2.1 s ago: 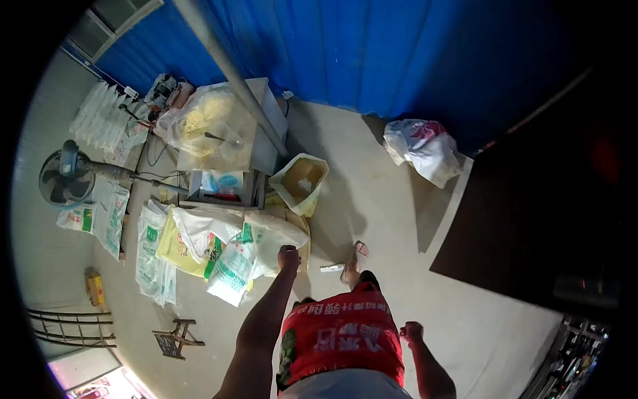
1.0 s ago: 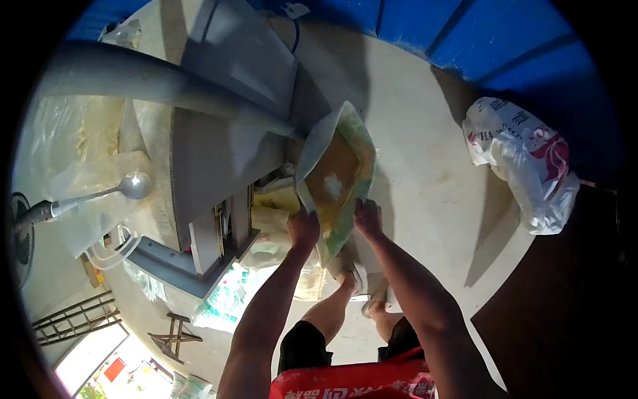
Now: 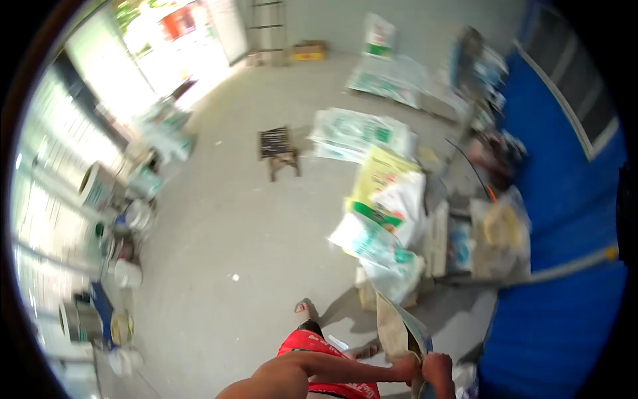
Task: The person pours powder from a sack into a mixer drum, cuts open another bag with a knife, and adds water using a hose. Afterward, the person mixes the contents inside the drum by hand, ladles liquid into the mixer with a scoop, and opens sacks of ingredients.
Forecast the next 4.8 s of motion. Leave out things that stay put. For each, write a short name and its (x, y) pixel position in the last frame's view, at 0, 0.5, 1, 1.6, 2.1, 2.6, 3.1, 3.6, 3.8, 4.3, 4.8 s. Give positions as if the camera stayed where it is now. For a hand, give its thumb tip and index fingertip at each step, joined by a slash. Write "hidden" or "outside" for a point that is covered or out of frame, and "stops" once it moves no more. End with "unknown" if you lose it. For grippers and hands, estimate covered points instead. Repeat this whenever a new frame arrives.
yellow-white woven sack of brown powder: (402, 339) (263, 211) (156, 154) (124, 143) (112, 133) (98, 132) (96, 129) (80, 145) (77, 153) (72, 164) (73, 166)
left hand: (418, 373)/(415, 374) (252, 221)/(255, 227) (150, 145)/(152, 147) (117, 130)/(119, 133) (104, 130)/(103, 127) (92, 130)/(91, 131) (81, 130)/(80, 132) (73, 157)/(75, 159) (73, 166)/(74, 167) (66, 172)/(63, 174) (66, 175)/(66, 177)
right hand: (426, 362)/(429, 364) (270, 214)/(278, 216) (141, 142)/(152, 140) (120, 132)/(123, 130) (106, 127)/(110, 123) (101, 108)/(102, 112) (103, 114)/(104, 112) (80, 132)/(79, 133) (73, 141)/(72, 143) (67, 158)/(68, 159) (65, 165)/(63, 167)

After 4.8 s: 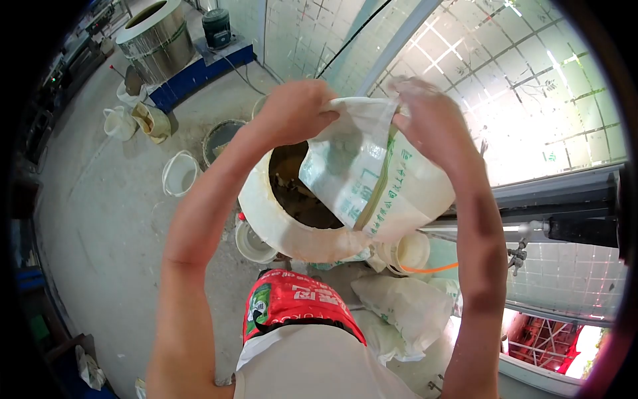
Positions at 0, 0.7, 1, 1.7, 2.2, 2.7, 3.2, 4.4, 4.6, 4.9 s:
yellow-white woven sack of brown powder: (374, 170) (385, 181) (379, 184) (364, 155) (369, 155) (378, 141) (375, 147) (464, 242) (405, 312) (156, 343)
left hand: (331, 116)/(331, 106) (369, 193)/(348, 143) (363, 198)/(354, 149) (313, 134)/(311, 117) (320, 133)/(323, 120) (320, 123)/(325, 103) (323, 132)/(325, 113) (485, 250)/(530, 248) outside outside
right hand: (404, 113)/(397, 90) (417, 221)/(423, 217) (419, 233)/(422, 227) (417, 175)/(419, 170) (422, 168)/(422, 164) (437, 176)/(436, 172) (429, 175)/(428, 172) (427, 271)/(426, 267) (386, 297)/(383, 296) (243, 316)/(244, 319)

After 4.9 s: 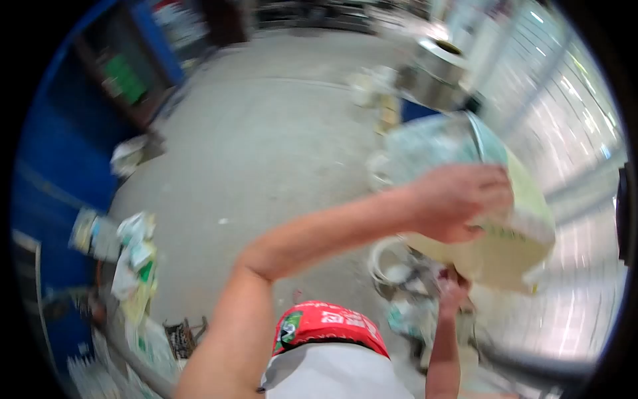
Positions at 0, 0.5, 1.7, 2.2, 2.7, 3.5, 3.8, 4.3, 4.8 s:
yellow-white woven sack of brown powder: (477, 204) (220, 160) (124, 171) hidden hidden hidden hidden hidden hidden
left hand: (482, 229)/(505, 204) (212, 149)/(212, 144) (137, 256)/(139, 259) (209, 232)/(212, 234) (252, 225)/(253, 227) (306, 281)/(307, 281) (330, 321)/(330, 321) (389, 352)/(387, 351) (371, 371)/(372, 369)
right hand: (452, 266)/(450, 269) (312, 164)/(322, 148) (122, 163)/(127, 159) (131, 231)/(129, 236) (152, 267)/(153, 273) (220, 371)/(222, 371) outside outside outside

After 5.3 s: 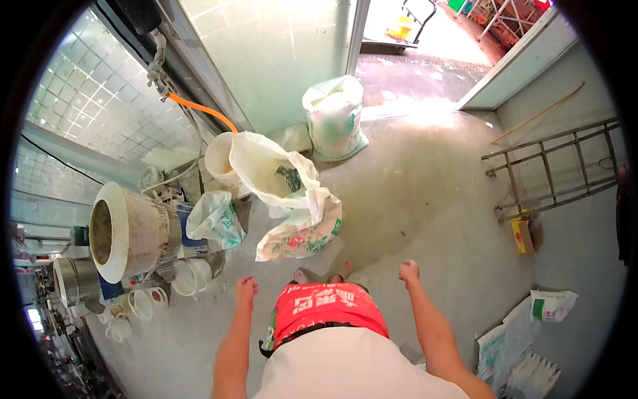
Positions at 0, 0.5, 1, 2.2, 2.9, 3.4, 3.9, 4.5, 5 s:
sealed white sack with red and green print: (302, 230) (308, 228) (303, 239) (315, 223) (307, 227) stops
left hand: (251, 280)/(252, 277) (268, 243)/(260, 235) (268, 268)/(266, 262) (263, 258)/(262, 252) (239, 336)/(236, 331) outside outside outside outside
right hand: (401, 267)/(403, 262) (356, 240)/(361, 230) (321, 201)/(319, 195) (346, 170)/(350, 170) (354, 234)/(355, 220) (258, 295)/(255, 291) (169, 396)/(168, 394) outside/(219, 398) outside

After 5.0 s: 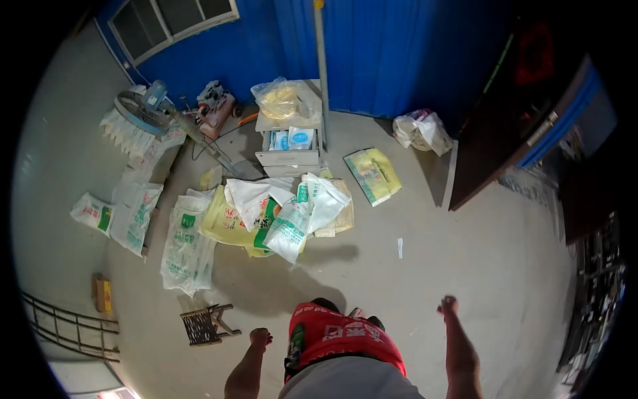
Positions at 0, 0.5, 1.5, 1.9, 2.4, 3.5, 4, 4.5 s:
red-handled utility knife: hidden hidden hidden (287, 149) (282, 159) outside outside outside
left hand: (267, 329)/(268, 329) (252, 267)/(253, 266) unknown
right hand: (440, 300)/(441, 298) (362, 186)/(363, 181) unknown

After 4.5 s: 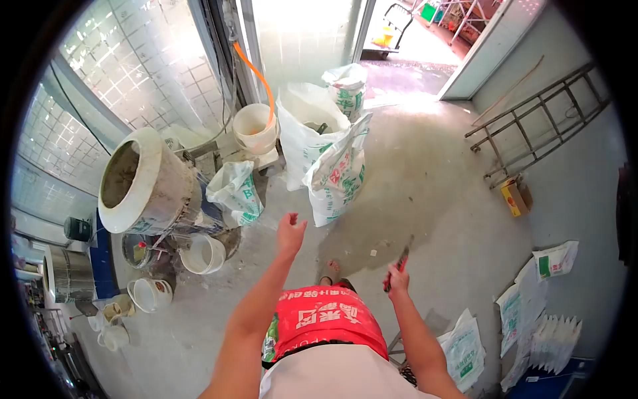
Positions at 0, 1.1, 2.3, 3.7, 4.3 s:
red-handled utility knife: (399, 265) (329, 168) (323, 168) (319, 166) (335, 171)
sealed white sack with red and green print: (338, 175) (340, 167) (309, 156) (317, 147) (336, 157)
left hand: (304, 224)/(297, 218) (311, 176)/(313, 178) (267, 182)/(270, 182) (307, 174)/(301, 170) (308, 179)/(310, 182)
right hand: (390, 267)/(392, 268) (322, 177)/(324, 179) (318, 174)/(320, 174) (312, 173)/(314, 174) (333, 175)/(333, 180)

